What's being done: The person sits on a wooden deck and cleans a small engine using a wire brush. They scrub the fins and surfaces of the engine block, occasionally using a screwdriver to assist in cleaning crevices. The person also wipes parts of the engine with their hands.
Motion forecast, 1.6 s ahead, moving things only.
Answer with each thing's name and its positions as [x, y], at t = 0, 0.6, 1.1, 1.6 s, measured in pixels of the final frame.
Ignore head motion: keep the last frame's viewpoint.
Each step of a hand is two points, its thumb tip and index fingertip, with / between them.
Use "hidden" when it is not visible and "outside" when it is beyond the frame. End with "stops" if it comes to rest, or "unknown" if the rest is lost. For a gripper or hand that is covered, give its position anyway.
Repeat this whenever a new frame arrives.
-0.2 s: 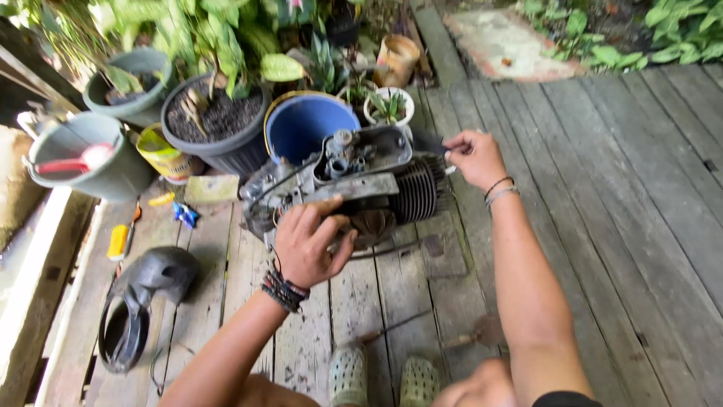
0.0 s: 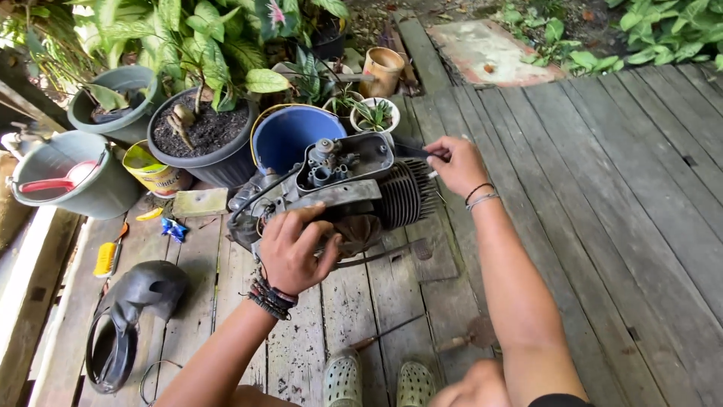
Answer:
black rubber cable sleeve: [419, 153] [417, 144] [416, 139] [428, 138]
right hand: [433, 159]/[430, 149] [422, 147]/[418, 140] [423, 144]/[417, 137] [443, 144]/[437, 137]

